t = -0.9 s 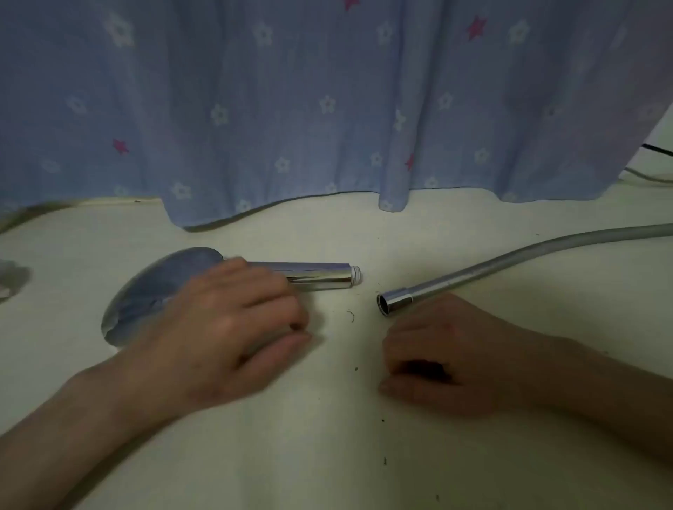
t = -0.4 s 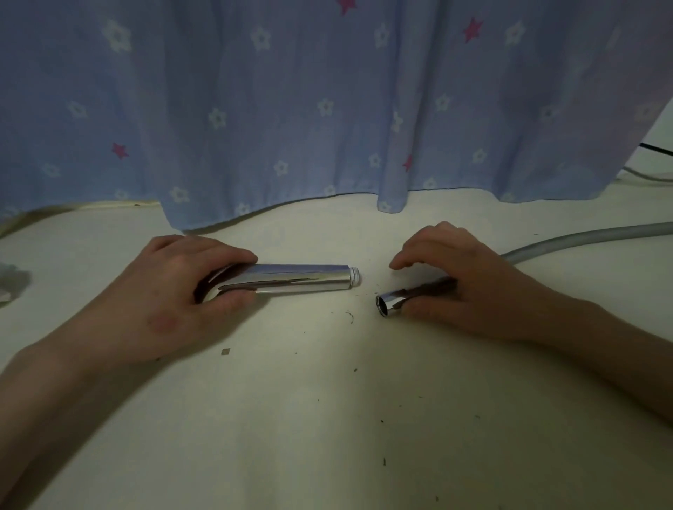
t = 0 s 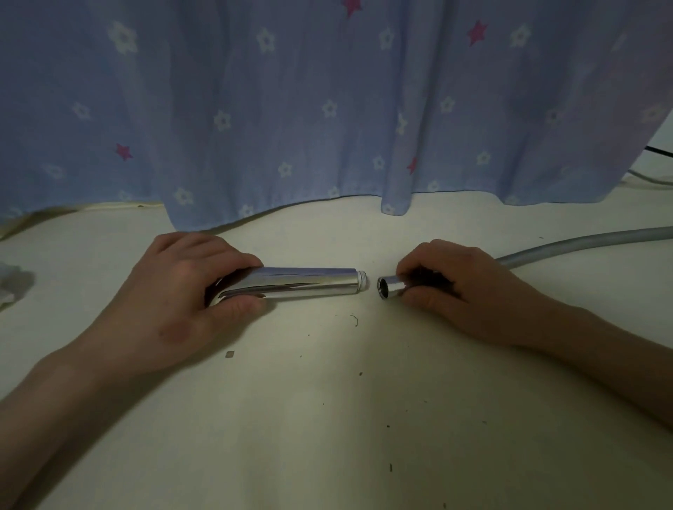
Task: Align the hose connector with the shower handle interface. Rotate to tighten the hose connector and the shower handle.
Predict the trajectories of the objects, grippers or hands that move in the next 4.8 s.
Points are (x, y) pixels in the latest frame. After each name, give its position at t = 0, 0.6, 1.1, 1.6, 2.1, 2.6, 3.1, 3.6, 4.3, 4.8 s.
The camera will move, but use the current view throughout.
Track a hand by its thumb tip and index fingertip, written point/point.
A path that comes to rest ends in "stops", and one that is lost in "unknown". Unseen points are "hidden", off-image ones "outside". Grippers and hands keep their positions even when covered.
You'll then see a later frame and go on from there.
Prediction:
chrome handheld shower head: (244, 282) (255, 282) (260, 284) (261, 289) (263, 288) (264, 288) (263, 288) (265, 286) (268, 289) (270, 289)
grey shower hose with chrome connector: (523, 258) (526, 264) (526, 266) (523, 269) (522, 271) (522, 269) (522, 270) (523, 268) (524, 271) (527, 271)
left hand: (262, 293)/(263, 270) (269, 295)/(268, 265) (272, 297)/(270, 266) (274, 298)/(271, 271) (274, 298)/(273, 269) (276, 299)/(274, 268) stops

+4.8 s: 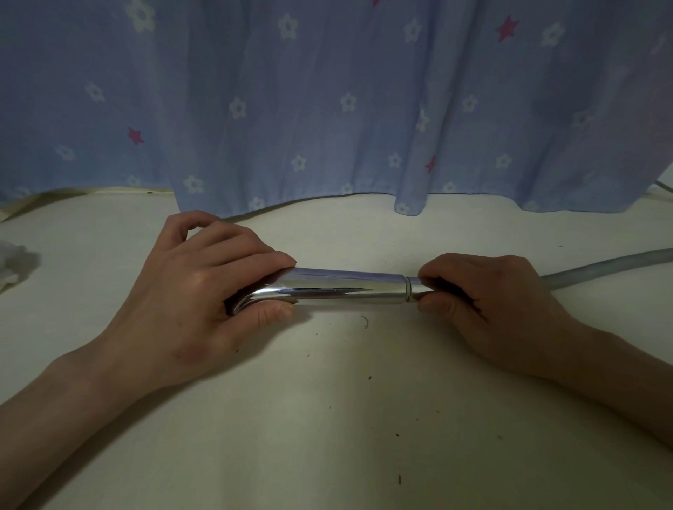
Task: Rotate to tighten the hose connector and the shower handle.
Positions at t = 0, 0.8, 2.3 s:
chrome handheld shower head: (281, 284) (290, 290) (254, 235)
grey shower hose with chrome connector: (554, 281) (554, 285) (511, 241)
left hand: (289, 296)/(285, 262) (296, 293)/(285, 262) (267, 243)/(259, 221)
right hand: (420, 293)/(426, 289) (418, 287)/(418, 295) (401, 242)/(400, 237)

